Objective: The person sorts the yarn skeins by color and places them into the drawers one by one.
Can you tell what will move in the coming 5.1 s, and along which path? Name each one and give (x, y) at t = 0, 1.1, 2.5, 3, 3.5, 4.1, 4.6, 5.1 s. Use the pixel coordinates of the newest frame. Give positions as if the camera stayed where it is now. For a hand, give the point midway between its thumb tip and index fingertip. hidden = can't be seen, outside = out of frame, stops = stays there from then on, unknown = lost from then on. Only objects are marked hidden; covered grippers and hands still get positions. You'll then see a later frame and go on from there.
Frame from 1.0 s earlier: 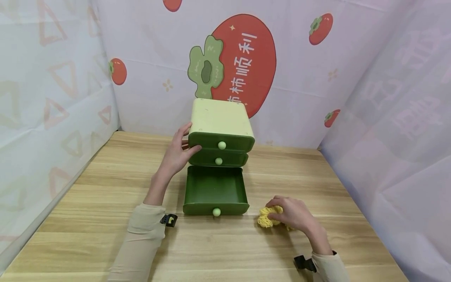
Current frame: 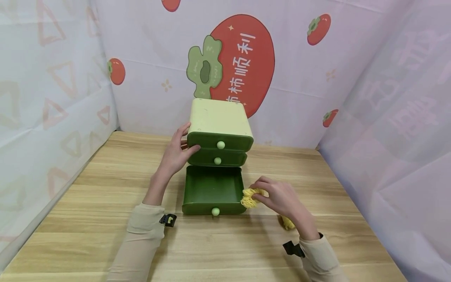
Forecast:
oblong yellow yarn skein: (252, 197) (214, 188) (196, 192) stops
round yellow yarn skein: (288, 222) (288, 222) (288, 222) (288, 222) (288, 222) (288, 222) (292, 219) (288, 213)
right hand: (251, 195) (213, 186) (210, 188) (241, 190) (268, 204) (286, 217) (290, 220) (286, 214)

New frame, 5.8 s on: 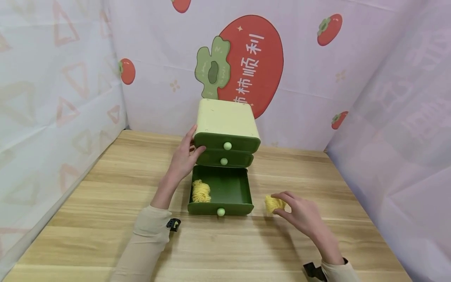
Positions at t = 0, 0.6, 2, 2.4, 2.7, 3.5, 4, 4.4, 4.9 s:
round yellow yarn skein: (276, 204) (251, 192) (220, 191) stops
green drawer with round knob: (221, 208) (221, 208) (221, 208) (221, 208) (221, 208) (221, 208) (220, 207) (220, 208) (220, 195)
right hand: (273, 206) (250, 194) (221, 187) (226, 189) (227, 194) (221, 215) (221, 217) (219, 215) (219, 201)

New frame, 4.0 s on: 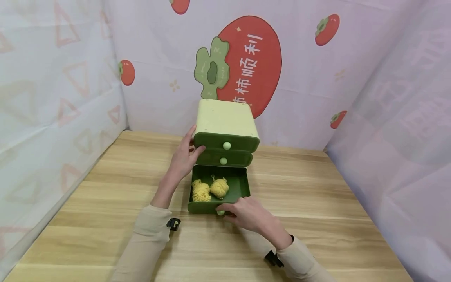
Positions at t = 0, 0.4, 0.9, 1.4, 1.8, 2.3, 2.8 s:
green drawer with round knob: (220, 207) (220, 207) (219, 195) (220, 185) (220, 179) (220, 173) (219, 173)
right hand: (220, 217) (218, 214) (219, 200) (219, 190) (219, 183) (218, 176) (218, 177)

